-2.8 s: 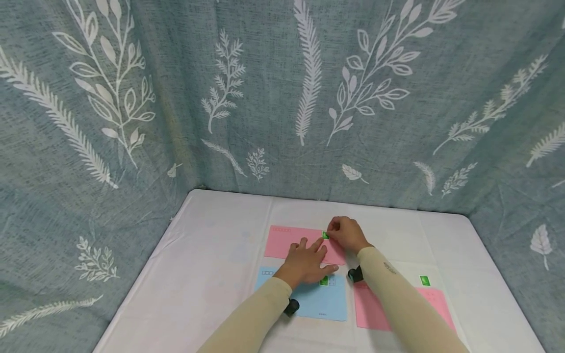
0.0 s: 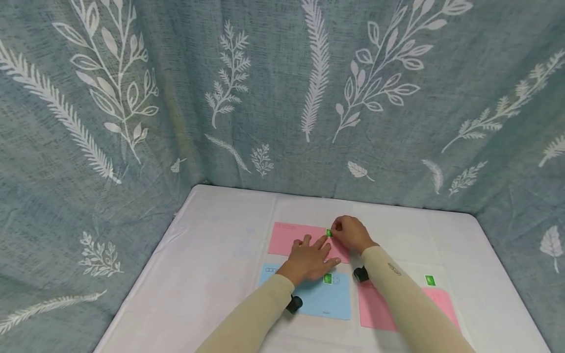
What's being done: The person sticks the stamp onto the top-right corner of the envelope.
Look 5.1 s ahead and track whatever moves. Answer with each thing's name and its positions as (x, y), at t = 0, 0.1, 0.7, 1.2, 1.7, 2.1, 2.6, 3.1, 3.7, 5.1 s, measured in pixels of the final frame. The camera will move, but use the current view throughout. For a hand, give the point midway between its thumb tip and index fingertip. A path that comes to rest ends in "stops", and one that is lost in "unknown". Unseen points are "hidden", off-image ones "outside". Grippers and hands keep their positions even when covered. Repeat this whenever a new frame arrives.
left hand: (322, 250) (322, 250) (321, 251) (322, 253) (322, 254) (322, 253) (320, 254) (332, 265) (334, 274) (391, 315)
right hand: (320, 230) (320, 230) (319, 231) (320, 229) (323, 224) (325, 223) (329, 226) (331, 230) (349, 256) (423, 269)

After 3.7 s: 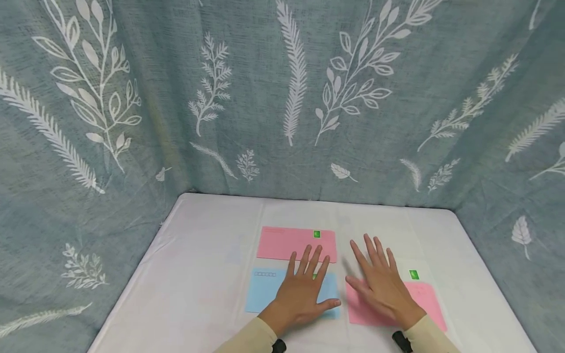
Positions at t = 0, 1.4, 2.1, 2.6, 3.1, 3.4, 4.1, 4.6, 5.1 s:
green postage stamp: (414, 275) (414, 275) (414, 275) (415, 272) (415, 272) (414, 272) (414, 283) (413, 287) (412, 288)
left hand: (321, 274) (377, 311) (393, 337) (397, 336) (398, 337) (398, 337) (400, 332) (404, 322) (404, 323)
right hand: (335, 256) (406, 264) (406, 266) (399, 269) (400, 267) (401, 264) (400, 273) (399, 278) (398, 278)

